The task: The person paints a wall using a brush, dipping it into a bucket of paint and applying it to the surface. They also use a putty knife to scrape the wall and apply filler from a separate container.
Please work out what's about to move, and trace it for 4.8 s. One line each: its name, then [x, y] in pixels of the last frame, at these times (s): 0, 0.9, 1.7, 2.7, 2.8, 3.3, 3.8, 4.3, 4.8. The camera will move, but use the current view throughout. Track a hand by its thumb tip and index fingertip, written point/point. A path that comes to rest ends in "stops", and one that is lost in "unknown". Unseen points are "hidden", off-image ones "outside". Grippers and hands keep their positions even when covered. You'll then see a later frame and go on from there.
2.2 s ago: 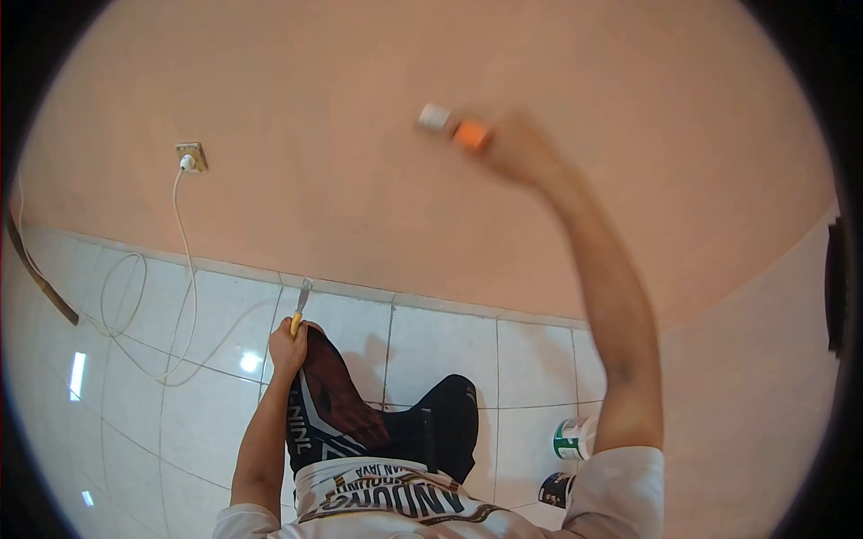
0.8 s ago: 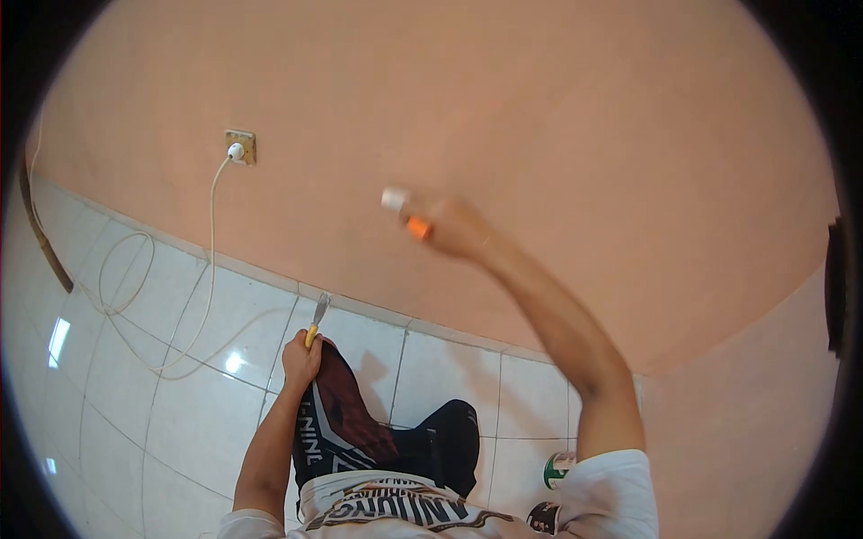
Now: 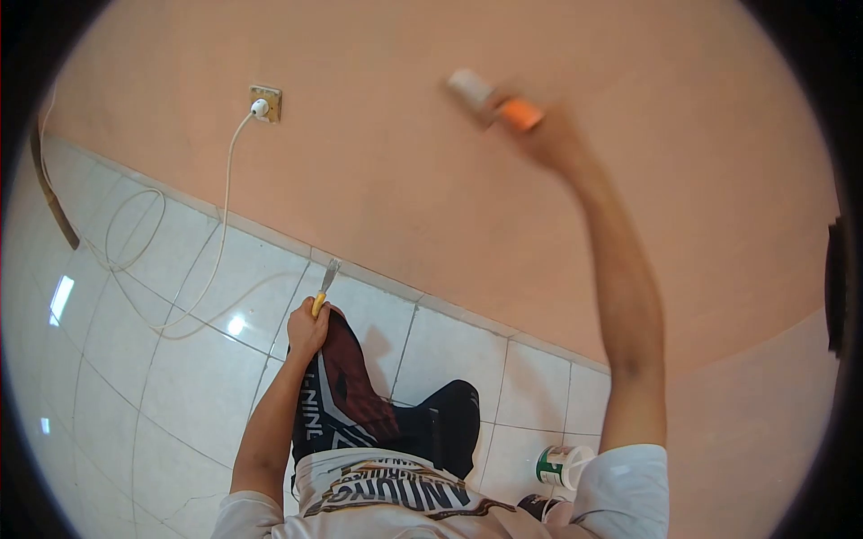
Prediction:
wide paintbrush with orange handle: [491, 104] hidden [755, 87] hidden hidden [695, 198] hidden [789, 145] [739, 194]
putty knife with yellow handle: [324, 290] [329, 293] [330, 293] [338, 294] stops
left hand: [326, 303]/[318, 310] [331, 309]/[321, 313] [331, 308]/[321, 312] [337, 311]/[326, 315] stops
right hand: [509, 119]/[498, 110] [759, 65]/[755, 49] [765, 100]/[761, 86] unknown

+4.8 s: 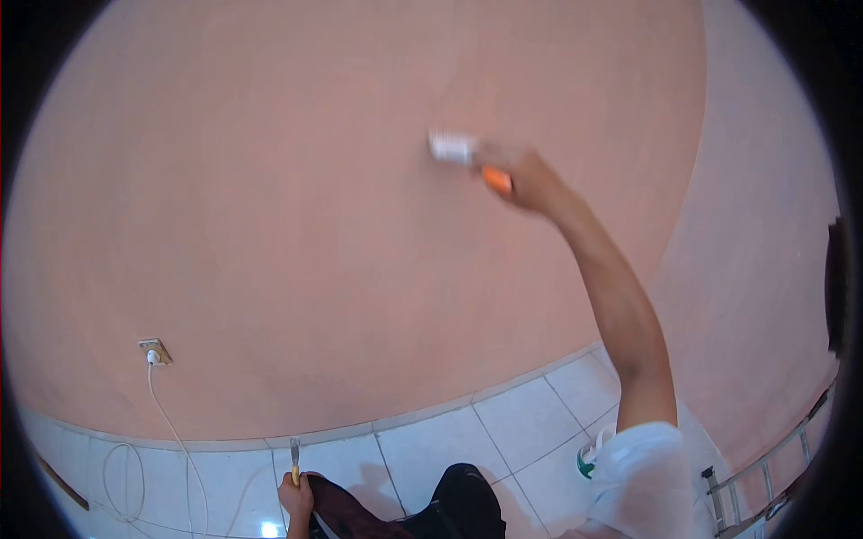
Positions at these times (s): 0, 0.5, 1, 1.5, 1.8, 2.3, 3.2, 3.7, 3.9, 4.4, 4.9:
wide paintbrush with orange handle: [469, 156] [470, 208] [470, 252] [452, 329] [442, 368] [510, 312] [578, 353] [586, 434] [627, 403] [707, 211] [598, 140]
putty knife with yellow handle: [295, 462] [297, 463] [299, 462] [300, 461] [301, 459] [299, 465] [308, 462] [351, 453] [348, 476] [271, 462] [286, 460]
right hand: [487, 175]/[476, 168] outside [489, 257]/[480, 254] [518, 62]/[517, 56] [448, 387]/[443, 379] [521, 326]/[523, 319] [593, 369]/[590, 365] [601, 443]/[597, 445] [646, 415]/[642, 419] [732, 222]/[721, 229] [614, 148]/[611, 154]

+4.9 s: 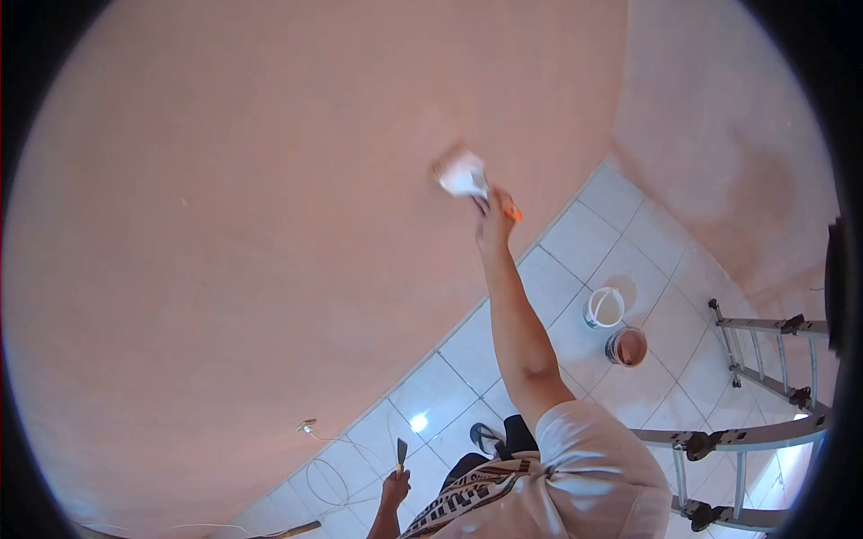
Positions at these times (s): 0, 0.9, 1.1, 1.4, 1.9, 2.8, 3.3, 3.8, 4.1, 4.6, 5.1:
wide paintbrush with orange handle: [473, 185] [538, 238] [550, 249] [632, 333] [659, 362] [620, 305] [618, 307] [618, 306] [615, 308] [624, 319] [638, 344]
putty knife with yellow handle: [402, 458] [421, 434] [425, 429] [424, 409] [486, 337] [531, 344] [532, 335] [536, 333] stops

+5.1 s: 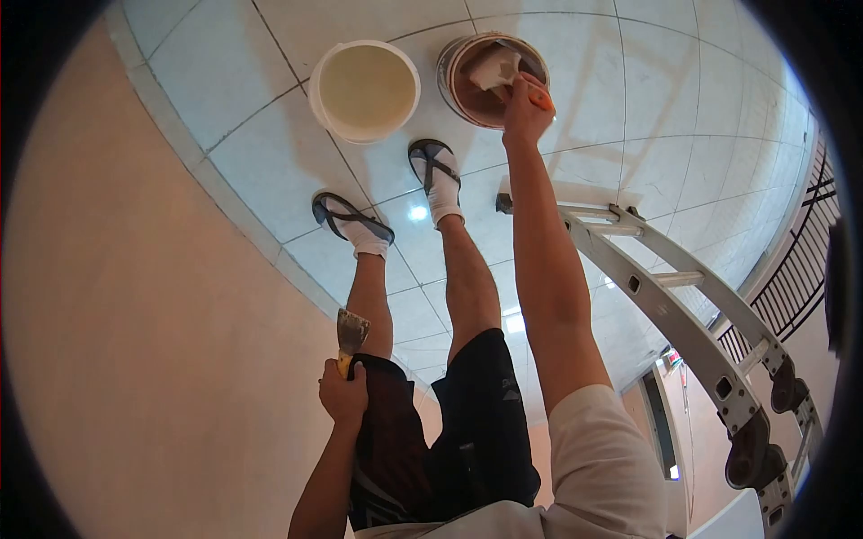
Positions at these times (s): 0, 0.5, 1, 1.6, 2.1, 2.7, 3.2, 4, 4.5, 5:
wide paintbrush with orange handle: [507, 75] [509, 78] [497, 71] [497, 74] [536, 116] [569, 161] [569, 158] hidden hidden hidden
putty knife with yellow handle: [348, 344] [350, 342] [350, 342] [347, 344] [344, 346] [302, 418] [318, 448] [347, 481] stops
right hand: [520, 80]/[520, 76] [516, 81]/[519, 78] [506, 73]/[507, 70] [505, 76]/[506, 73] [561, 129]/[558, 122] [591, 193]/[575, 176] [564, 200]/[566, 180] unknown

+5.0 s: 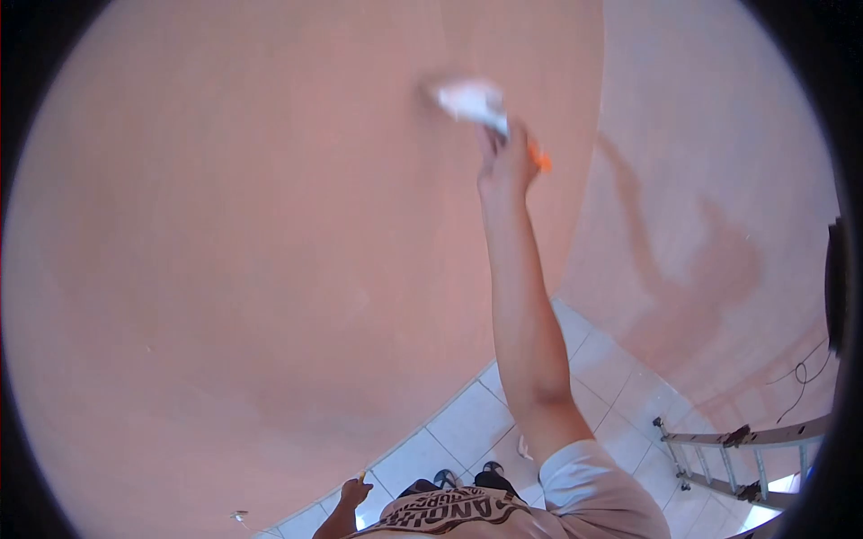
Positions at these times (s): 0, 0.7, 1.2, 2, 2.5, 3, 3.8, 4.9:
wide paintbrush with orange handle: [488, 116] [492, 299] [486, 271] [472, 212] [462, 56] [464, 60] [469, 112] hidden
putty knife with yellow handle: [363, 476] [367, 520] [361, 508] [335, 523] [349, 508] [337, 512] [332, 520] hidden
left hand: [374, 488]/[364, 489] [382, 535]/outside [374, 522]/[370, 528] [350, 538]/outside [361, 520]/[359, 525] [359, 511]/[360, 514] [342, 531]/[347, 531] unknown
right hand: [513, 123]/[512, 123] [500, 293]/[503, 291] [488, 90]/[489, 87] [483, 204]/[484, 202] [489, 61]/[485, 59] [495, 64]/[490, 59] [498, 113]/[494, 107] unknown

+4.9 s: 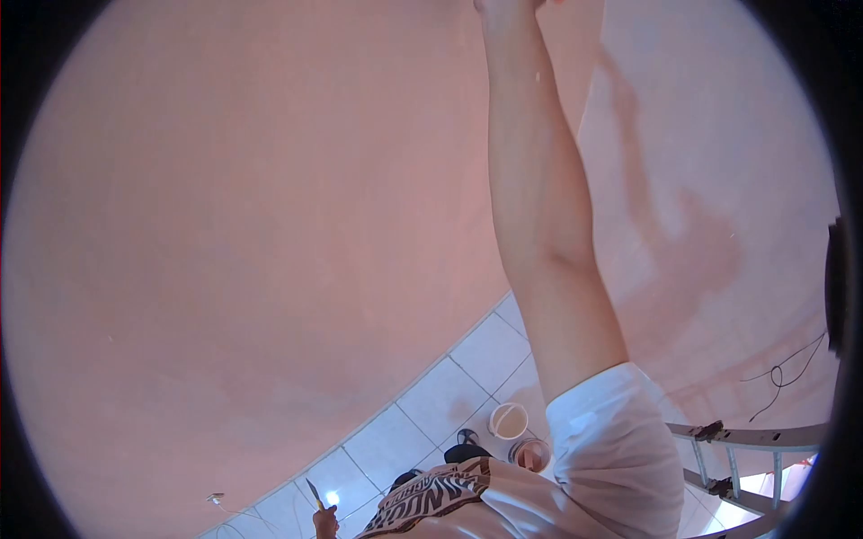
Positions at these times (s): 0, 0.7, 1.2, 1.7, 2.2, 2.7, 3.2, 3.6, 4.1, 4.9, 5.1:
wide paintbrush with orange handle: hidden [523, 13] [488, 170] [492, 103] [494, 24] [485, 167] [482, 24] [467, 255] [460, 220] [435, 105] [487, 84]
putty knife with yellow handle: hidden [315, 482] [343, 494] [342, 489] [341, 485] [326, 488] [340, 488] [330, 497] [340, 496] [312, 506] [324, 509]

